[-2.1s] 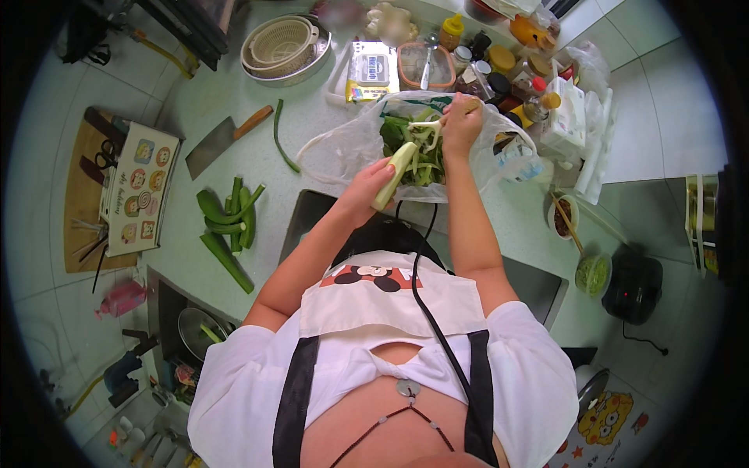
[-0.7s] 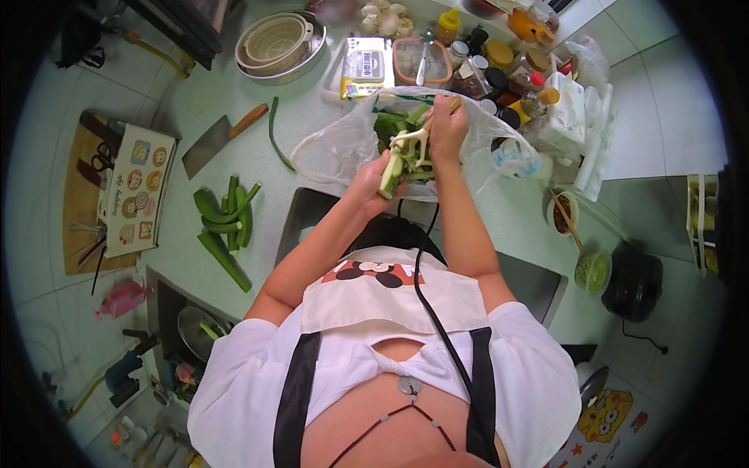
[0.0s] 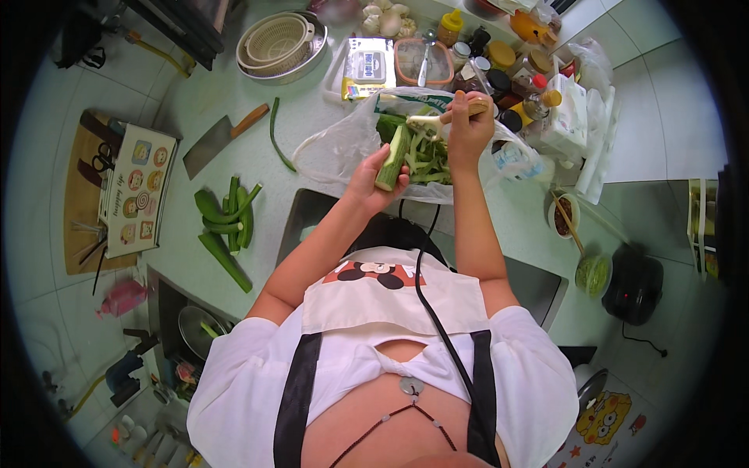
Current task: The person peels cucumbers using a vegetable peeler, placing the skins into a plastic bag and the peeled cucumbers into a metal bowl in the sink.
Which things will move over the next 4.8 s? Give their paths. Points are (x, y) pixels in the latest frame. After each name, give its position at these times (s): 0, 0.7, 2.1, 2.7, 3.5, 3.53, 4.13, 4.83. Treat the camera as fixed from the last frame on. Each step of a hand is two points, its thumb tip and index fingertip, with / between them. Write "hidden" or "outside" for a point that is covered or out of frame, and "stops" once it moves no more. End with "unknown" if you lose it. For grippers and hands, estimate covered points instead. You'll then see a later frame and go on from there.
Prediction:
cream Y-peeler with wooden handle: (445, 118) (417, 134) (442, 124) (424, 136) (449, 118) (449, 123) (426, 137) (439, 127)
right hand: (462, 94)/(463, 102) (428, 99)/(426, 110) (455, 96)/(454, 106) (433, 99)/(434, 110) (455, 99)/(463, 107) (455, 100)/(462, 108) (436, 104)/(436, 114) (452, 97)/(450, 107)

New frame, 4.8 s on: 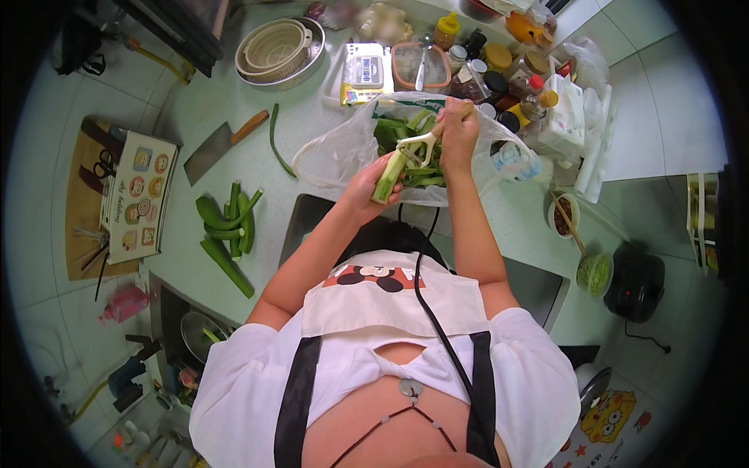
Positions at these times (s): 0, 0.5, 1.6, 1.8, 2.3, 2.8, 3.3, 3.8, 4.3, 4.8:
short slim cucumber piece: (390, 174) (391, 179) (391, 184) (392, 183) (387, 162) (407, 156) (412, 174) (398, 173) stops
left hand: (388, 158)/(400, 158) (385, 167)/(400, 161) (393, 169)/(402, 161) (391, 172)/(402, 165) (384, 160)/(393, 147) (395, 149)/(404, 143) (407, 167)/(421, 160) (409, 176)/(414, 155) (411, 178)/(412, 151) (402, 179)/(409, 156)
right hand: (449, 100)/(447, 111) (457, 100)/(455, 110) (436, 98)/(436, 107) (447, 98)/(447, 108) (433, 107)/(441, 112) (450, 116)/(450, 118) (447, 114)/(444, 115) (464, 107)/(461, 116) (451, 100)/(447, 112) (457, 99)/(451, 109)

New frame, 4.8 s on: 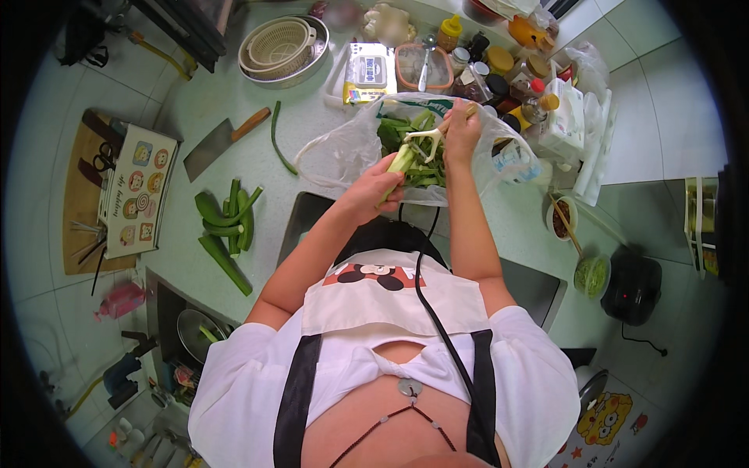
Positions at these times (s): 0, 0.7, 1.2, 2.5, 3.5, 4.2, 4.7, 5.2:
cream Y-peeler with wooden handle: (442, 128) (435, 130) (446, 130) (438, 131) (440, 132) (284, 180) (236, 229) (235, 230)
short slim cucumber piece: (396, 173) (399, 175) (390, 171) (394, 177) (379, 178) (233, 281) (207, 343) (212, 347)
left hand: (403, 178)/(410, 156) (408, 180)/(411, 156) (392, 159)/(400, 163) (396, 156)/(409, 157) (373, 167)/(386, 161) (219, 288)/(223, 282) (207, 344)/(205, 346) (212, 301)/(208, 299)
right hand: (459, 101)/(453, 111) (445, 97)/(445, 106) (460, 99)/(457, 109) (453, 100)/(451, 110) (456, 107)/(457, 111) (272, 150)/(277, 152) (217, 207)/(223, 208) (222, 210)/(228, 210)

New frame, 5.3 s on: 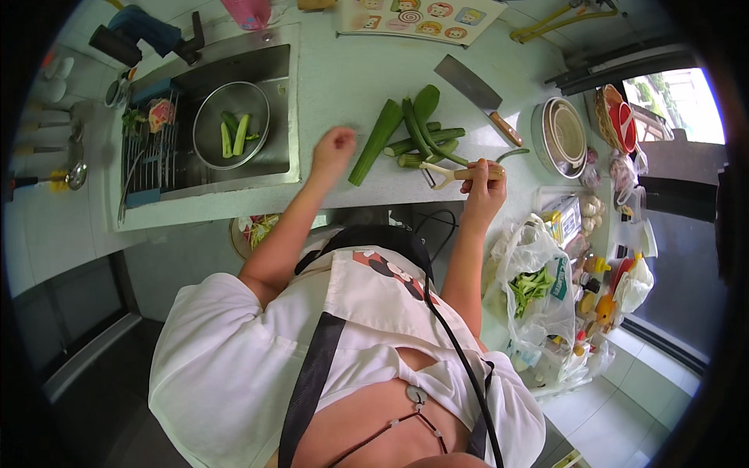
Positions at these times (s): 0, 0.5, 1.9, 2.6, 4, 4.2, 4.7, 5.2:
cream Y-peeler with wooden handle: (461, 174) (504, 216) (534, 321) (544, 337) (552, 299) (548, 295) (545, 284) (558, 285)
long thick tapered cucumber piece: (377, 140) (377, 131) (559, 287) (539, 283) (534, 281) (535, 280) (524, 271) (526, 262)
left hand: (350, 142)/(345, 130) (377, 142)/(382, 129) (551, 287)/(561, 272) (544, 271)/(546, 278) (536, 268)/(532, 278) (536, 268)/(533, 277) (528, 261)/(524, 267) (526, 249)/(523, 261)
right hand: (485, 162)/(481, 165) (529, 211)/(526, 213) (551, 324)/(545, 325) (560, 348)/(555, 345) (575, 297)/(568, 298) (569, 294)/(564, 294) (562, 288)/(554, 286) (569, 285)/(566, 289)

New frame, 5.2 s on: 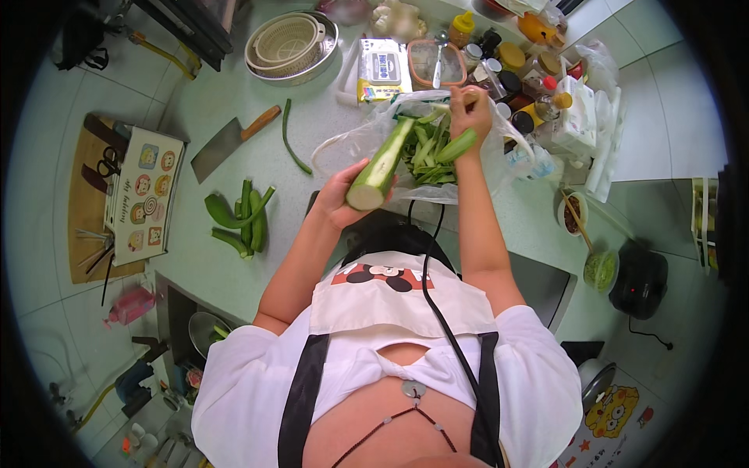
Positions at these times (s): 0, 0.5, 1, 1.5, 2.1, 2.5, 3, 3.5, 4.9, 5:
cream Y-peeler with wooden handle: (449, 108) (464, 137) (438, 150) (455, 131) (457, 108) (446, 124) (452, 111) (473, 135) (461, 107) (457, 106)
long thick tapered cucumber piece: (382, 165) (398, 149) (403, 150) (407, 159) (397, 165) (402, 171) (384, 166) (396, 158) (398, 167) (399, 165)
left hand: (365, 160)/(386, 160) (386, 143)/(406, 143) (392, 146)/(406, 142) (398, 154)/(411, 153) (387, 162)/(398, 155) (394, 167)/(402, 154) (370, 171)/(386, 160) (382, 156)/(400, 158) (388, 161)/(402, 165) (388, 159)/(402, 163)
right hand: (454, 92)/(463, 95) (492, 113)/(487, 117) (456, 110)/(452, 119) (473, 103)/(467, 111) (477, 97)/(477, 102) (463, 96)/(459, 104) (459, 102)/(464, 104) (491, 118)/(489, 118) (467, 90)/(471, 99) (460, 95)/(465, 99)

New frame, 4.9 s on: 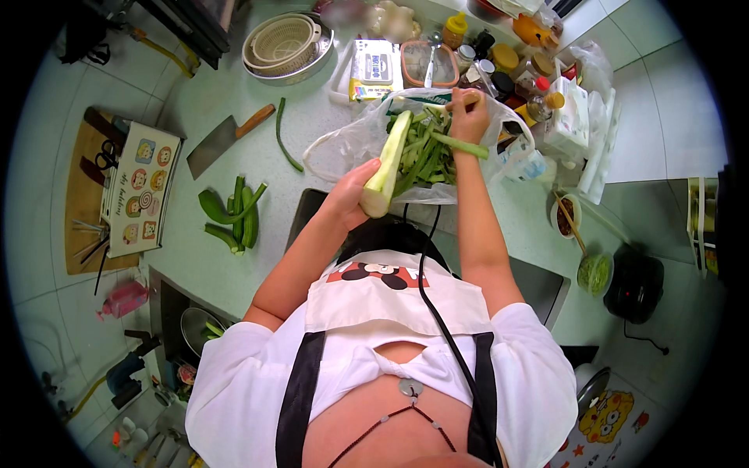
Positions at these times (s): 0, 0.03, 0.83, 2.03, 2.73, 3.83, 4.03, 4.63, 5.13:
cream Y-peeler with wooden handle: (451, 106) (446, 106) (463, 125) (460, 126) (454, 128) (422, 154) (420, 151) (415, 142) (427, 130)
long thick tapered cucumber piece: (386, 165) (387, 163) (393, 150) (387, 179) (362, 198) (391, 147) (391, 149) (390, 153) (395, 163)
left hand: (376, 159)/(390, 163) (375, 157)/(390, 161) (380, 146)/(398, 146) (377, 194)/(391, 173) (354, 197)/(367, 195) (381, 135)/(398, 132) (383, 138)/(399, 134) (382, 138)/(400, 138) (385, 147)/(402, 151)
right hand: (457, 90)/(461, 98) (449, 95)/(455, 99) (477, 105)/(475, 106) (482, 104)/(480, 113) (469, 105)/(466, 114) (430, 113)/(428, 120) (427, 113)/(423, 120) (425, 105)/(419, 114) (437, 97)/(435, 103)

